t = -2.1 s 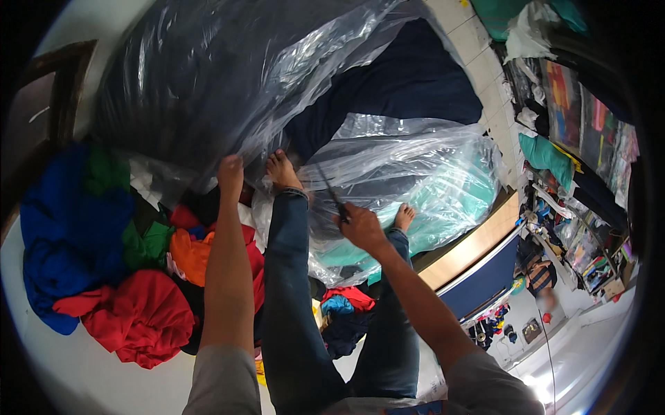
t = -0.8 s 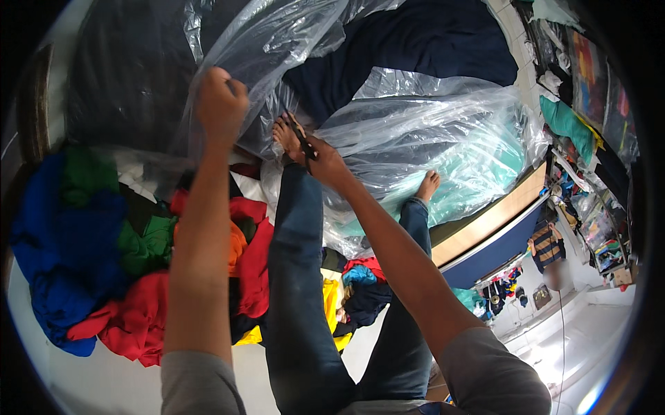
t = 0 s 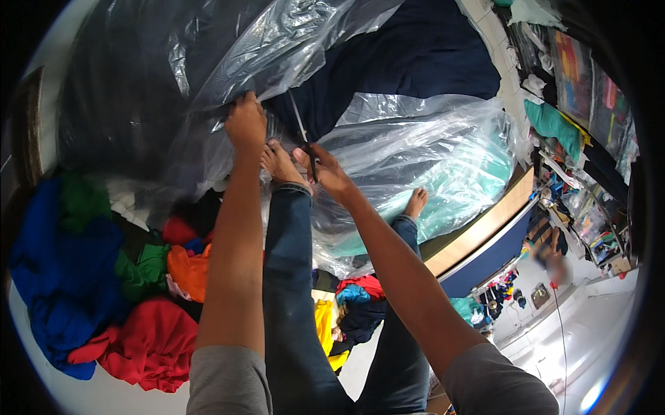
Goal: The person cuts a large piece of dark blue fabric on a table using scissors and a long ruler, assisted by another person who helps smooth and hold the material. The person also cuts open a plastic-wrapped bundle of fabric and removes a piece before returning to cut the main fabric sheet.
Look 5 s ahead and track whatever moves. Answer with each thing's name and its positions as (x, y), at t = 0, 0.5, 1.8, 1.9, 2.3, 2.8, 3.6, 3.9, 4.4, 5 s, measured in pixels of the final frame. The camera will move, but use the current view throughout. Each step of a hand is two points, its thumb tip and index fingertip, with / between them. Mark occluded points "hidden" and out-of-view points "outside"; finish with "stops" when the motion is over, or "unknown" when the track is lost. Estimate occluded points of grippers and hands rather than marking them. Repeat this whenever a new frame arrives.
black-handled scissors: (304, 135) (292, 135) (260, 83) (254, 73) outside outside hidden hidden hidden outside
clear plastic wrapping: (192, 83) (192, 78) (175, 62) (170, 57) (168, 29) outside outside hidden outside (154, 15)
left hand: (263, 101)/(251, 97) (266, 120)/(262, 122) (232, 142)/(228, 151) (228, 141)/(226, 153) (166, 174)/(162, 172) outside outside unknown
right hand: (297, 152)/(299, 152) (288, 152)/(293, 152) (245, 80)/(264, 112) (243, 78)/(262, 109) outside/(229, 4) outside unknown

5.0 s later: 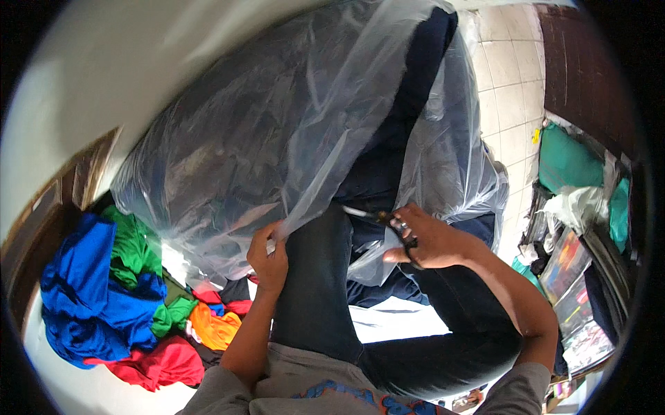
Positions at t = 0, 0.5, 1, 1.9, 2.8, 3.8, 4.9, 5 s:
black-handled scissors: (384, 220) (342, 237) (339, 267) (277, 247) (208, 221) (191, 222) (129, 212) (127, 211)
clear plastic wrapping: (281, 140) (255, 178) (245, 216) (217, 222) (229, 202) (223, 220) (261, 176) (264, 175)
left hand: (277, 234)/(274, 223) (302, 232)/(299, 228) (316, 254)/(313, 250) (320, 277)/(320, 273) (226, 200)/(226, 204) (189, 230)/(192, 226) (209, 203)/(213, 201) (210, 202)/(214, 200)
right hand: (384, 259)/(396, 221) (342, 279)/(364, 235) (330, 291)/(368, 288) (273, 264)/(305, 257) (211, 237)/(242, 225) (189, 235)/(218, 226) (129, 226)/(146, 213) (126, 228)/(143, 214)

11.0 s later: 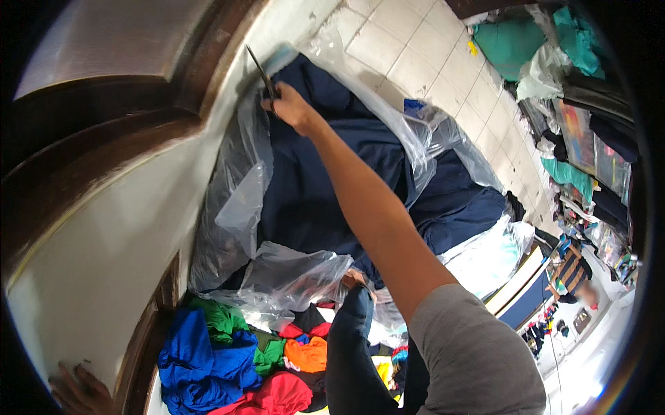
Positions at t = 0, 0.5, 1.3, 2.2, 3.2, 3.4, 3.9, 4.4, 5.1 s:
black-handled scissors: (265, 78) (349, 267) (377, 412) hidden (470, 384) (484, 388) (517, 409) outside (532, 407)
dark blue fabric bundle: (317, 182) (317, 182) (303, 238) (397, 316) (462, 346) (476, 348) (455, 340) (483, 407) (501, 384)
right hand: (264, 107)/(266, 101) (348, 305)/(338, 276) outside/(388, 413) (432, 384)/(426, 368) (467, 387)/(462, 379) (478, 396)/(475, 383) outside/(509, 411) outside (516, 411)/(524, 408)

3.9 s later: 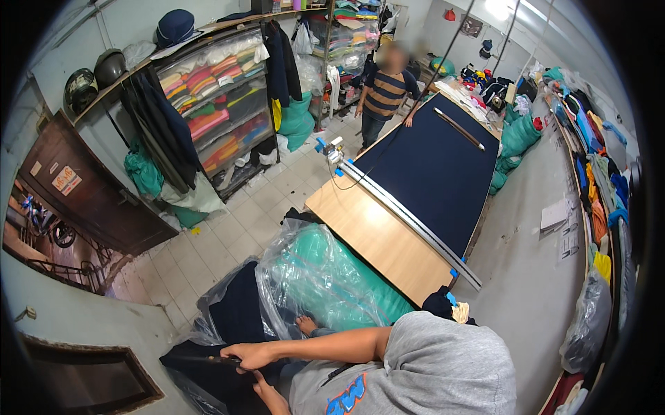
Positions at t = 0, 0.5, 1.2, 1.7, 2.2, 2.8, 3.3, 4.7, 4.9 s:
black-handled scissors: (222, 361) (260, 385) (317, 288) (423, 187) (433, 189) (485, 283) (500, 272) (507, 278) (515, 252)
dark blue fabric bundle: (213, 373) (209, 380) (244, 352) (297, 314) (313, 284) (295, 288) (311, 272) (375, 206) (375, 206)
left hand: (254, 372)/(259, 375) (281, 386)/(257, 369) (314, 338)/(308, 334) (405, 267)/(395, 267) (396, 245)/(381, 260) (391, 246)/(380, 259) (396, 238)/(382, 250) (392, 210)/(390, 215) (395, 210)/(392, 215)
right hand: (241, 373)/(232, 365) (301, 388)/(279, 381) (346, 305)/(341, 291) (439, 207)/(434, 192) (450, 200)/(445, 192) (484, 280)/(487, 290) (496, 271)/(497, 280) (499, 277)/(500, 285) (510, 254)/(512, 261)

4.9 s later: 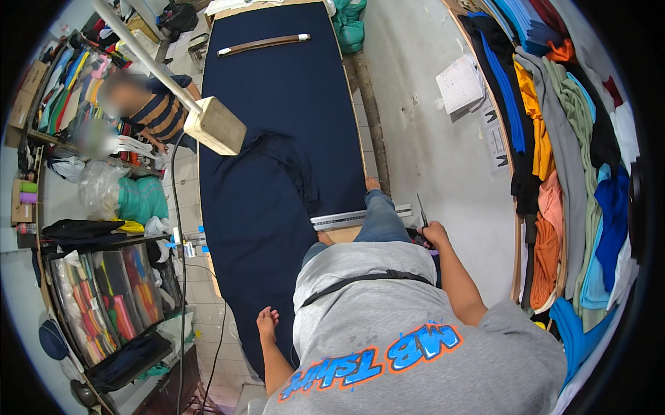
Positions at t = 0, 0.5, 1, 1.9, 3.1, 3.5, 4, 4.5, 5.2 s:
black-handled scissors: (424, 218) (428, 212) (393, 163) (323, 110) stops
left hand: (267, 308)/(270, 306) (277, 287)/(280, 284) (317, 196)/(319, 197) (313, 135)/(303, 129) (309, 132)/(301, 125) (318, 128)/(309, 132) (319, 130)/(311, 133) (322, 127)/(314, 132) (326, 128)/(319, 132)
right hand: (417, 230)/(424, 234) (420, 215)/(430, 222) (396, 175)/(399, 167) (343, 101)/(342, 96) (349, 88)/(349, 91) (348, 87)/(348, 91) (348, 89)/(348, 92) (348, 90)/(348, 92) (344, 59)/(341, 65)

